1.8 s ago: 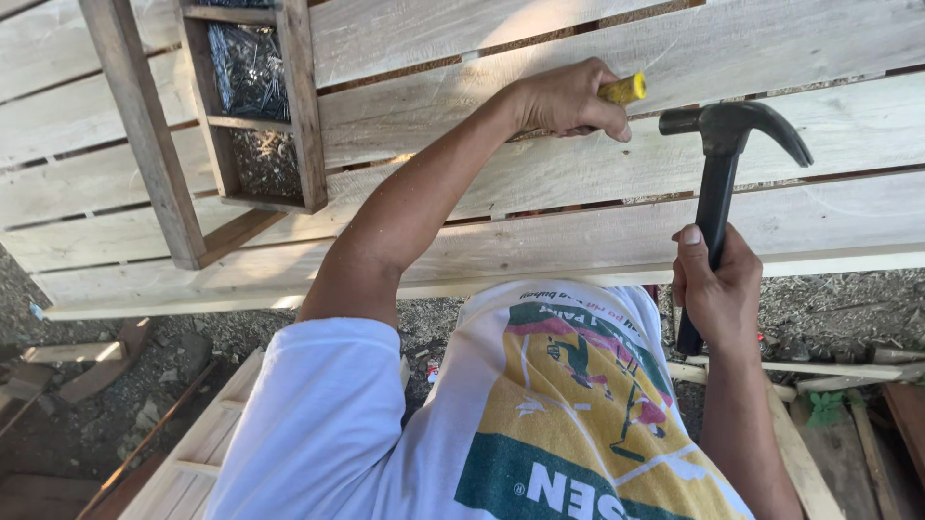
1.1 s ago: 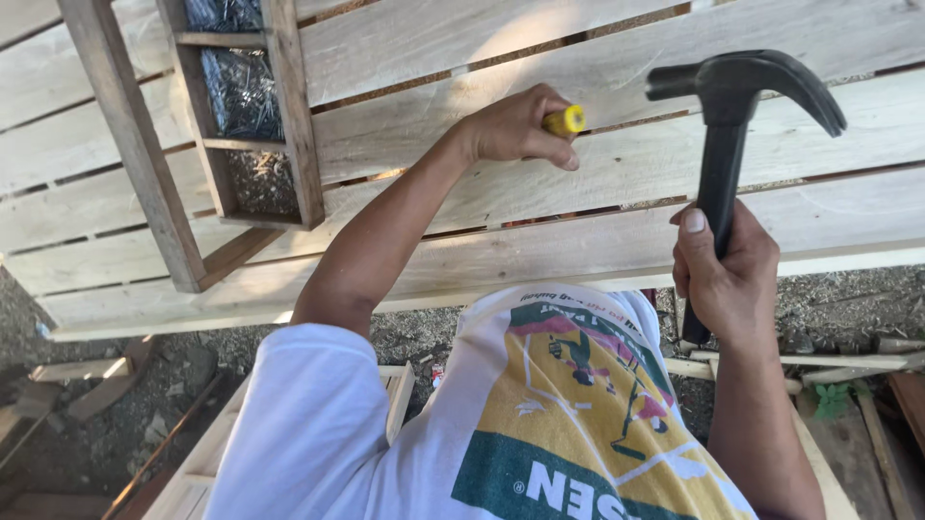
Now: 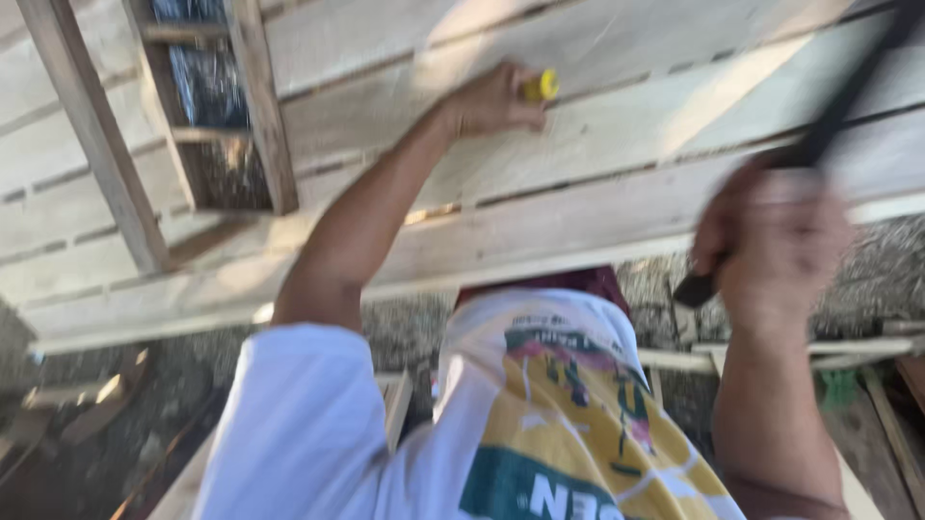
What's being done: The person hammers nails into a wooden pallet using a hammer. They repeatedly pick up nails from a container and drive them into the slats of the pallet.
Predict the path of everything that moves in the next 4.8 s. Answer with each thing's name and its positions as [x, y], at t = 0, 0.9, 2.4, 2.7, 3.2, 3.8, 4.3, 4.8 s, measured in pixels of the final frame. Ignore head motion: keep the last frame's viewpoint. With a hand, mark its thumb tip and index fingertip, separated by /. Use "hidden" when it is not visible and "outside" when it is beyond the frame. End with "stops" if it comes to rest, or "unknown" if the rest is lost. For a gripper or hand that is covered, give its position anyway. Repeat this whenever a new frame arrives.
black claw hammer: [821, 137] [749, 85] outside outside outside outside outside outside
yellow-handled chisel: [530, 88] [564, 16] outside outside outside outside outside outside
left hand: [544, 114]/[535, 100] outside outside outside outside outside outside outside
right hand: [768, 159]/[736, 188] [728, 141]/[704, 185] outside outside outside outside outside outside

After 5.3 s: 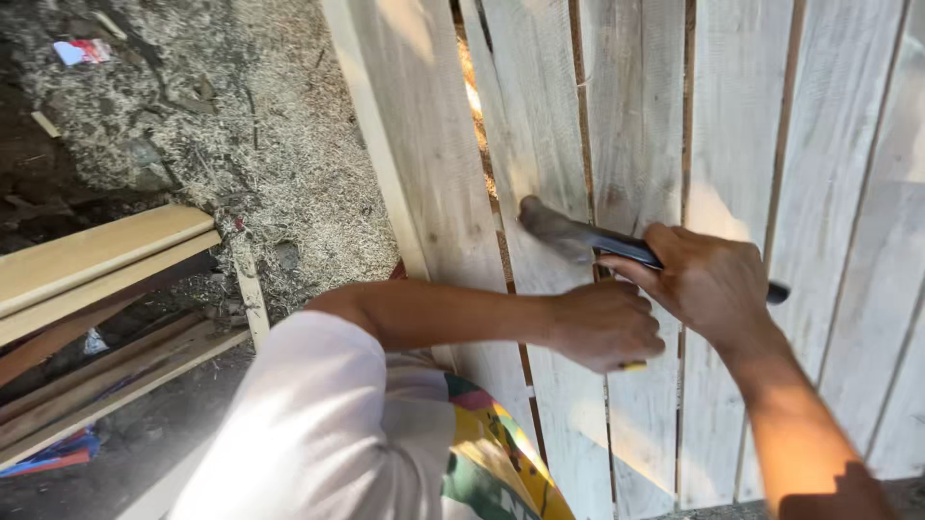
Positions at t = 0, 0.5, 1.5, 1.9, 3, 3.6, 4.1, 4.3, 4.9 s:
black claw hammer: [624, 248] [723, 443] [539, 449] [584, 435] [649, 389] [721, 400] [888, 317] outside [897, 269]
yellow-handled chisel: [614, 311] [661, 258] [715, 192] stops
small steel nail: hidden hidden hidden hidden outside outside [885, 182] [890, 179] [885, 185]
left hand: [630, 353]/[623, 340] [639, 307]/[662, 302] [499, 200]/[516, 185] [579, 205]/[577, 180] outside outside [883, 181]/[891, 180] [879, 179]/[889, 179] [867, 184]/[873, 183]
right hand: [615, 264]/[658, 261] [732, 456]/[678, 440] [544, 431]/[527, 430] [589, 405]/[569, 406] [639, 393]/[625, 379] [705, 397]/[682, 384] [863, 335]/[827, 316] [916, 327]/[888, 306] [867, 279]/[834, 282]

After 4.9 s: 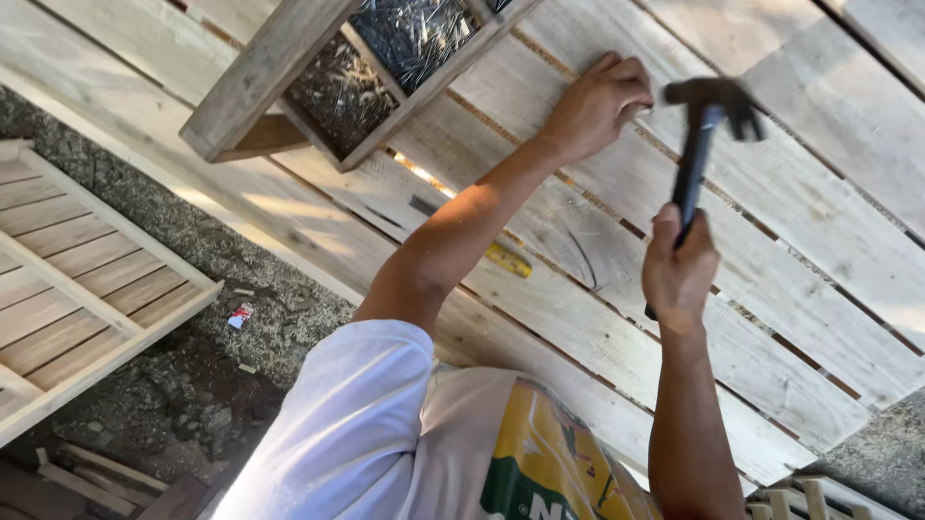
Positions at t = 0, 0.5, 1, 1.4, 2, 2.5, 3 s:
black claw hammer: [689, 176] [721, 225] [730, 233] [761, 200] [838, 189] outside [782, 104]
small steel nail: hidden hidden outside [665, 91] [687, 78] [750, 18] [749, 20]
left hand: [634, 117]/[634, 113] [418, 20]/[412, 18] outside [660, 95]/[663, 87] [675, 82]/[683, 72] [750, 25]/[746, 26] [741, 27]/[749, 18]
right hand: [665, 211]/[663, 225] [696, 257]/[668, 265] [712, 258]/[679, 264] [737, 241]/[699, 249] [784, 247]/[746, 232] [870, 230]/[821, 207] [756, 133]/[748, 163]

